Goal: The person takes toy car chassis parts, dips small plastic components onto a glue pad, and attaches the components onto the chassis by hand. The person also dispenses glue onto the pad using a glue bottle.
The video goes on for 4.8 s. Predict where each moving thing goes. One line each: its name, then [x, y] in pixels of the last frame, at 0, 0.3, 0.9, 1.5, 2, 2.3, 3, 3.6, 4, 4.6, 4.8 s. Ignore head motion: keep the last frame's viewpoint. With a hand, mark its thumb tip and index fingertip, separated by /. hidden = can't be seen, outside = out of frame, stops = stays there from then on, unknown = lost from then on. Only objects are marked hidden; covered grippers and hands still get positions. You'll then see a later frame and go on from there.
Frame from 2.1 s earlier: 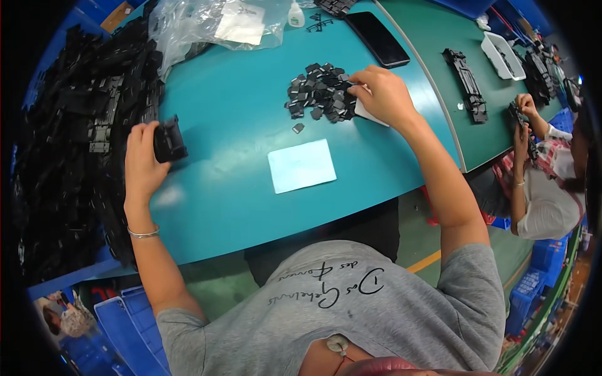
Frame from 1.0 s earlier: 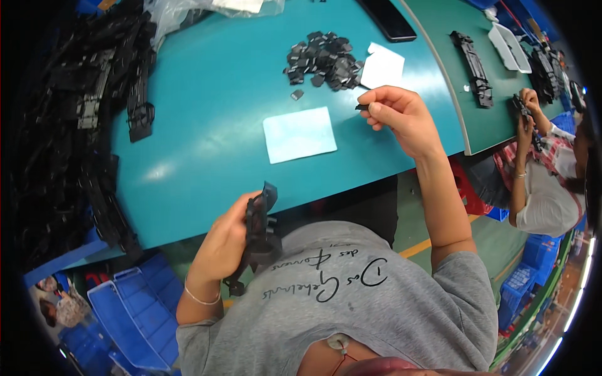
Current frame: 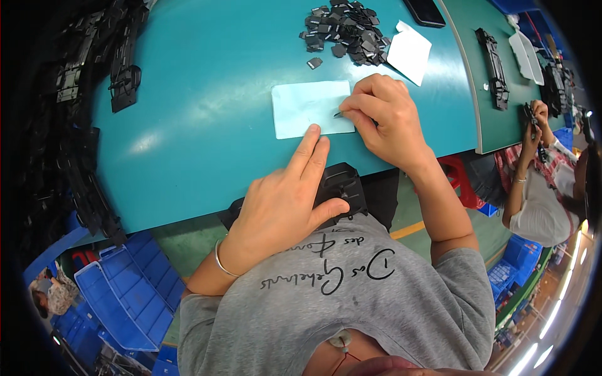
black toy car chassis: [306, 199] [303, 202] [300, 200] [305, 213] [279, 182] [275, 177] [262, 156] [263, 137] [264, 117] [234, 159] [240, 165]
small black plastic piece: [339, 115] [342, 117] [351, 106] [401, 93] [346, 110] [341, 112] [398, 83] [404, 84] [343, 86] [358, 163] [346, 167]
left hand: [343, 209]/[319, 145] [343, 209]/[320, 147] [344, 204]/[320, 144] [302, 199]/[286, 192] [259, 135]/[278, 144] [257, 131]/[282, 136] [224, 125]/[251, 108] [250, 134]/[253, 98] [238, 114]/[260, 88] [273, 176]/[274, 138] [288, 186]/[286, 148]
right hand: [353, 110]/[350, 108] [361, 115]/[353, 111] [372, 106]/[368, 100] [406, 92]/[398, 93] [363, 107]/[357, 105] [354, 109]/[349, 106] [405, 85]/[402, 85] [416, 91]/[411, 82] [356, 90]/[354, 85] [365, 161]/[373, 151] [354, 168]/[363, 152]

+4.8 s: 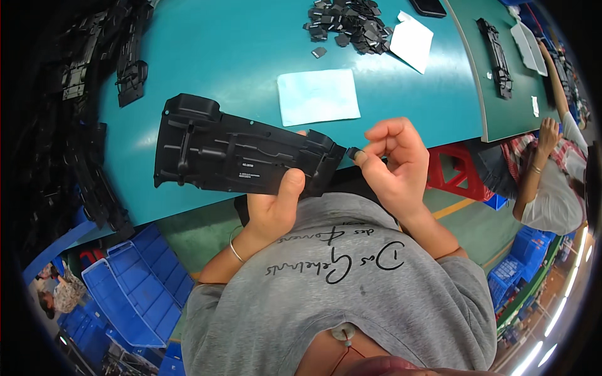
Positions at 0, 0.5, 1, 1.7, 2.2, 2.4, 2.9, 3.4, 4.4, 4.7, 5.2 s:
black toy car chassis: [248, 152] [250, 165] [249, 167] [252, 184] [260, 190] [259, 188] [247, 163] [248, 154] [265, 134] stops
small black plastic piece: [354, 153] [343, 155] [341, 153] [339, 153] [337, 153] [338, 153] hidden hidden hidden hidden hidden
small black plastic piece: [319, 52] [319, 52] [319, 52] [319, 52] [319, 52] [319, 52] [319, 52] [326, 59] [348, 99] stops
left hand: [296, 172]/[293, 135] [304, 179]/[303, 144] [305, 179]/[304, 145] [310, 187]/[309, 149] [315, 192]/[313, 154] [314, 191]/[313, 152] [289, 177]/[287, 141] [293, 170]/[294, 132] [311, 165]/[310, 131] [312, 165]/[310, 132] [316, 167]/[315, 131]
right hand: [361, 154]/[370, 137] [352, 155]/[362, 135] [350, 155]/[359, 136] [347, 154]/[356, 137] [345, 155]/[355, 137] [347, 154]/[356, 139] [368, 61]/[362, 49] [339, 56]/[338, 50] [358, 98]/[356, 93] stops

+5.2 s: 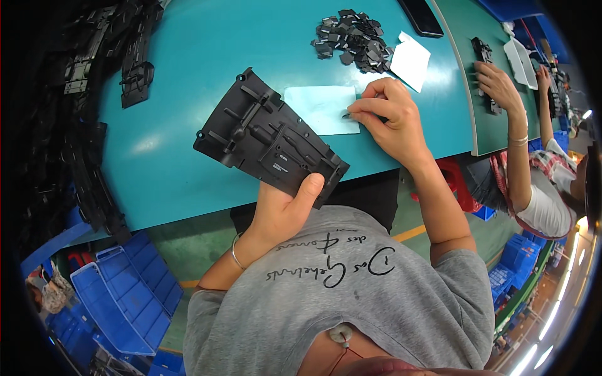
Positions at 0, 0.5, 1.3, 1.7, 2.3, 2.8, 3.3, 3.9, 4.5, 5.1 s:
black toy car chassis: [273, 141] [275, 139] [266, 145] [267, 140] [269, 141] [270, 141] [273, 137] [271, 138] [271, 143] [259, 151]
small black plastic piece: [346, 116] [349, 113] [393, 105] [371, 108] [346, 116] [391, 96] [393, 94] [348, 112] [408, 94] [388, 117]
left hand: [318, 178]/[318, 144] [320, 176]/[321, 143] [305, 168]/[311, 151] [308, 169]/[308, 138] unknown
right hand: [358, 115]/[357, 108] [370, 112]/[363, 109] [397, 103]/[391, 105] [382, 103]/[379, 104] [365, 119]/[359, 112] [397, 93]/[391, 96] [398, 94]/[393, 98] [360, 111]/[356, 108] [409, 98]/[404, 99] [399, 114]/[391, 109]

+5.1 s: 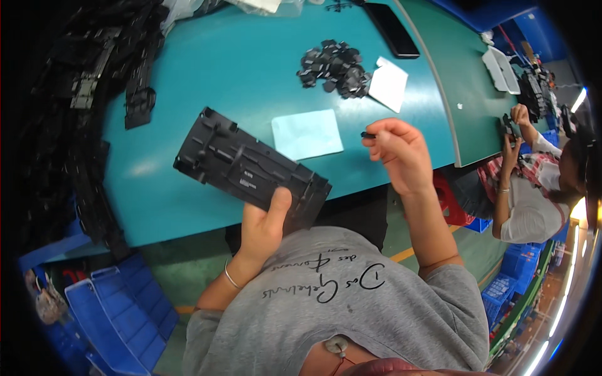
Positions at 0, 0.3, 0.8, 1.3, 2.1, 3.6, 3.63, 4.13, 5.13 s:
black toy car chassis: [252, 171] [254, 170] [252, 167] [253, 158] [261, 156] [250, 191] [250, 192] [255, 192] [253, 169]
small black plastic piece: [368, 135] [362, 168] [329, 215] [331, 210] [329, 215] [326, 210] [326, 209] [325, 211] hidden
left hand: [284, 189]/[288, 170] [265, 176]/[290, 162] [276, 181]/[292, 161] [295, 174]/[291, 147] [307, 182]/[273, 154] [319, 195]/[316, 182] [320, 196]/[317, 183] [323, 197]/[319, 184] [311, 186]/[301, 172]
right hand: [379, 132]/[372, 129] [368, 169]/[366, 160] [337, 213]/[339, 196] [342, 207]/[352, 185] [338, 211]/[350, 191] [337, 205]/[348, 192] [337, 205]/[349, 192] [335, 206]/[347, 196] [340, 199]/[345, 190]

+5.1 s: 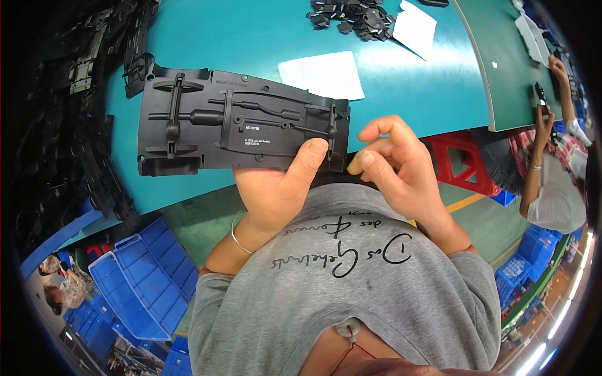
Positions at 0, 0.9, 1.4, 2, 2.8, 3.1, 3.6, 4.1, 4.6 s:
black toy car chassis: [246, 122] [346, 66] [510, 78] [513, 69] stops
black toy car chassis: [136, 52] [136, 52] [136, 52] [135, 58] [210, 92] [206, 100] stops
small black plastic piece: hidden hidden hidden hidden [379, 28] [370, 67] [364, 83] [350, 81] [347, 84]
left hand: [322, 140]/[310, 123] [410, 126]/[396, 101] [179, 50]/[156, 38] [148, 82]/[121, 76] [211, 141]/[182, 96] [305, 121]/[303, 91] [323, 129]/[323, 105] [330, 136]/[331, 107] [333, 133]/[331, 105]
right hand: [359, 155]/[365, 145] [422, 121]/[411, 105] [524, 111]/[520, 109] [418, 26]/outside [388, 32]/[385, 25] [377, 61]/[368, 56] [373, 81]/[370, 78] [369, 79]/[359, 74] [363, 81]/[357, 71]

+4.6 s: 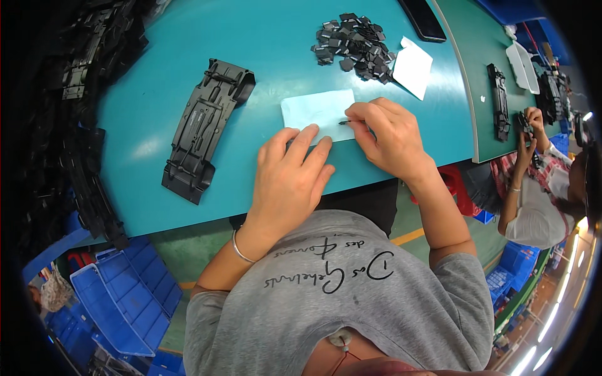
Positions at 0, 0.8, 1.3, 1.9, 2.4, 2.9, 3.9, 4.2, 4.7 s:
black toy car chassis: [204, 128] [204, 128] [204, 128] [204, 128] [204, 128] [204, 128] [214, 126] [192, 143] [264, 180]
small black plastic piece: [344, 122] [366, 117] [381, 114] [394, 123] [349, 120] [346, 119] [382, 114] [385, 134] [359, 201]
left hand: [327, 169]/[327, 142] [326, 169]/[327, 142] [325, 172]/[328, 144] [323, 167]/[324, 142] [325, 167]/[326, 142] [324, 167]/[325, 142] [195, 143]/[184, 147] [201, 152]/[208, 137] [292, 211]/[290, 167]
right hand: [359, 120]/[355, 111] [346, 132]/[335, 120] [387, 111]/[382, 88] [400, 123]/[390, 114] [364, 118]/[360, 115] [360, 120]/[355, 116] [388, 117]/[390, 107] [389, 136]/[391, 130] [365, 197]/[368, 189]

